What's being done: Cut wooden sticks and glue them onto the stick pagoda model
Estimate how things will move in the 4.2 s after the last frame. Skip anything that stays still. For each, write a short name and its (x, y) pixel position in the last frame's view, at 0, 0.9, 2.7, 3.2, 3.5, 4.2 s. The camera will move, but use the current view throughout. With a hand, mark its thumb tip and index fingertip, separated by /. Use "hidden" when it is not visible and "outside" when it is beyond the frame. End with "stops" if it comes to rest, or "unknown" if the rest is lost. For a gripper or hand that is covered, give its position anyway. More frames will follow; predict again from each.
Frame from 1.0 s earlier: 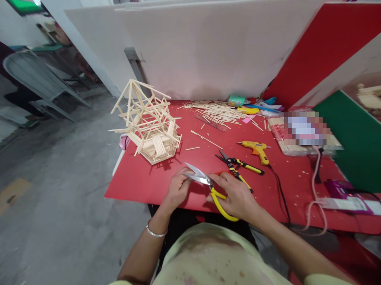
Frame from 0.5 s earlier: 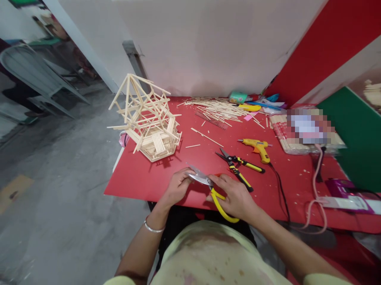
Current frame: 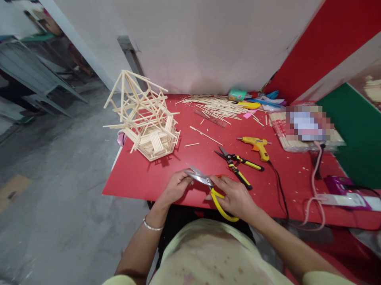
yellow and red handled scissors: (211, 185) (210, 186) (201, 171) stops
yellow hot glue gun: (257, 144) (257, 144) (263, 144) (190, 138) (148, 127) (142, 130)
short wooden stick: hidden (188, 176) (166, 169) (142, 154) (143, 148) (143, 146)
left hand: (193, 176)/(194, 181) (195, 176)/(195, 175) (168, 172)/(168, 171) (145, 157)/(149, 160) (144, 152)/(149, 156) (145, 152)/(150, 155)
right hand: (208, 196)/(209, 177) (208, 194)/(209, 177) (266, 154)/(268, 150) (195, 153)/(208, 150) (169, 134)/(171, 121) (166, 133)/(163, 120)

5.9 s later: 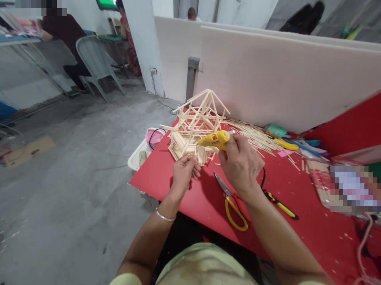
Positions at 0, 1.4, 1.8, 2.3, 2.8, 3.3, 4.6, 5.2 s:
yellow hot glue gun: (217, 140) (220, 144) (219, 142) (220, 142) (220, 143) (219, 142) (265, 175) (236, 166)
right hand: (227, 148)/(228, 134) (226, 153)/(230, 140) (225, 151)/(229, 139) (224, 152)/(229, 140) (225, 152)/(230, 141) (225, 151)/(229, 139) (259, 181)/(266, 186) (235, 172)/(238, 175)

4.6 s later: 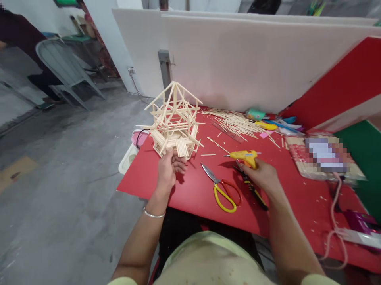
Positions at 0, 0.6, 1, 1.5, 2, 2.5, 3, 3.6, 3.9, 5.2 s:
yellow hot glue gun: (246, 158) (220, 154) (241, 157) (254, 153) (247, 152) (247, 153) (243, 152) (214, 152) stops
left hand: (172, 148)/(180, 154) (172, 149)/(179, 155) (173, 150)/(179, 156) (178, 148)/(183, 155) stops
right hand: (241, 164)/(249, 168) (219, 160)/(223, 162) (239, 164)/(244, 166) (251, 158)/(256, 161) (244, 158)/(249, 160) (245, 159)/(249, 162) (241, 158)/(246, 161) (214, 159)/(219, 160) stops

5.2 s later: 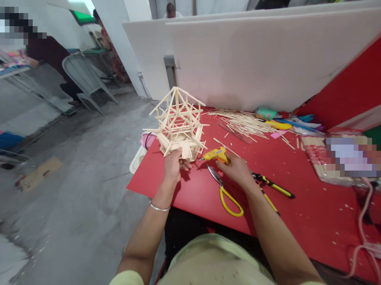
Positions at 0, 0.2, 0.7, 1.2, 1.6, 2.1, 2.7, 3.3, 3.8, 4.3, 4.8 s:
yellow and red handled scissors: (222, 184) (222, 184) (222, 184) (222, 184) (222, 184) (222, 184) (222, 184) (224, 190) (223, 190) (215, 161) (215, 161)
yellow hot glue gun: (217, 155) (217, 155) (218, 156) (218, 157) (218, 157) (224, 158) (280, 164) (287, 169) stops
short wooden stick: (214, 156) (214, 156) (214, 156) (214, 156) (214, 156) (214, 156) (214, 156) (214, 156) (212, 156) (229, 175) (206, 171)
left hand: (183, 148)/(186, 153) (183, 148)/(186, 152) (184, 148)/(186, 151) (185, 147)/(186, 152) (185, 147)/(186, 152) (180, 148)/(187, 153) (214, 174)/(213, 176) (249, 200)/(246, 191) (244, 215)/(241, 197) (221, 170)/(226, 179) (211, 183)/(209, 185)
right hand: (219, 162)/(222, 162) (219, 162)/(223, 163) (220, 162)/(223, 163) (220, 163)/(224, 165) (220, 163)/(223, 165) (224, 166)/(226, 165) (278, 171)/(280, 176) (291, 179)/(297, 177) (220, 159)/(221, 156) (237, 173)/(236, 176) (217, 174)/(214, 161)

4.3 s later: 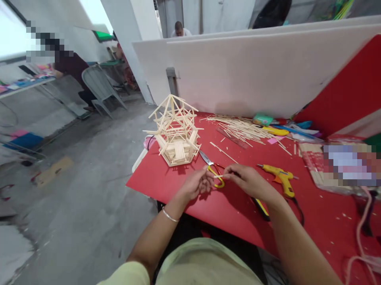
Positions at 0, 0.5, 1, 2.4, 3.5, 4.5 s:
short wooden stick: (219, 176) (198, 171) (191, 172) (173, 156) stops
left hand: (210, 170)/(216, 179) (199, 181)/(199, 183) (184, 176)/(185, 175) (171, 152)/(168, 159) stops
right hand: (224, 173)/(224, 176) (205, 172)/(204, 161) (195, 173)/(190, 171) (169, 163)/(169, 170) (174, 160)/(171, 166) (175, 160)/(172, 165)

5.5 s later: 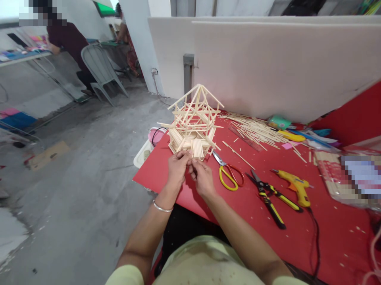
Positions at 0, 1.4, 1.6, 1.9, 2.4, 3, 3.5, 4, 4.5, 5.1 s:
black and yellow snips: (264, 188) (264, 188) (264, 188) (264, 188) (278, 201) (247, 195) (245, 193) (243, 194) (246, 195) (247, 197)
short wooden stick: (192, 152) (218, 201) (220, 202) (229, 194) (235, 180) (231, 179) (229, 178) (227, 183) (234, 188) (235, 199)
left hand: (193, 150)/(188, 160) (221, 205)/(221, 205) (225, 205)/(223, 206) (235, 197)/(231, 198) (240, 179)/(235, 179) (238, 178)/(233, 178) (235, 177)/(230, 177) (238, 182)/(235, 186) (241, 190)/(241, 193) (245, 193)/(243, 197)
right hand: (195, 159)/(189, 164) (227, 207)/(224, 214) (230, 209)/(228, 214) (247, 205)/(241, 195) (281, 212)/(274, 207) (257, 216)/(248, 191) (253, 213)/(247, 188) (247, 209)/(244, 189) (251, 212)/(246, 192) (254, 215)/(248, 191)

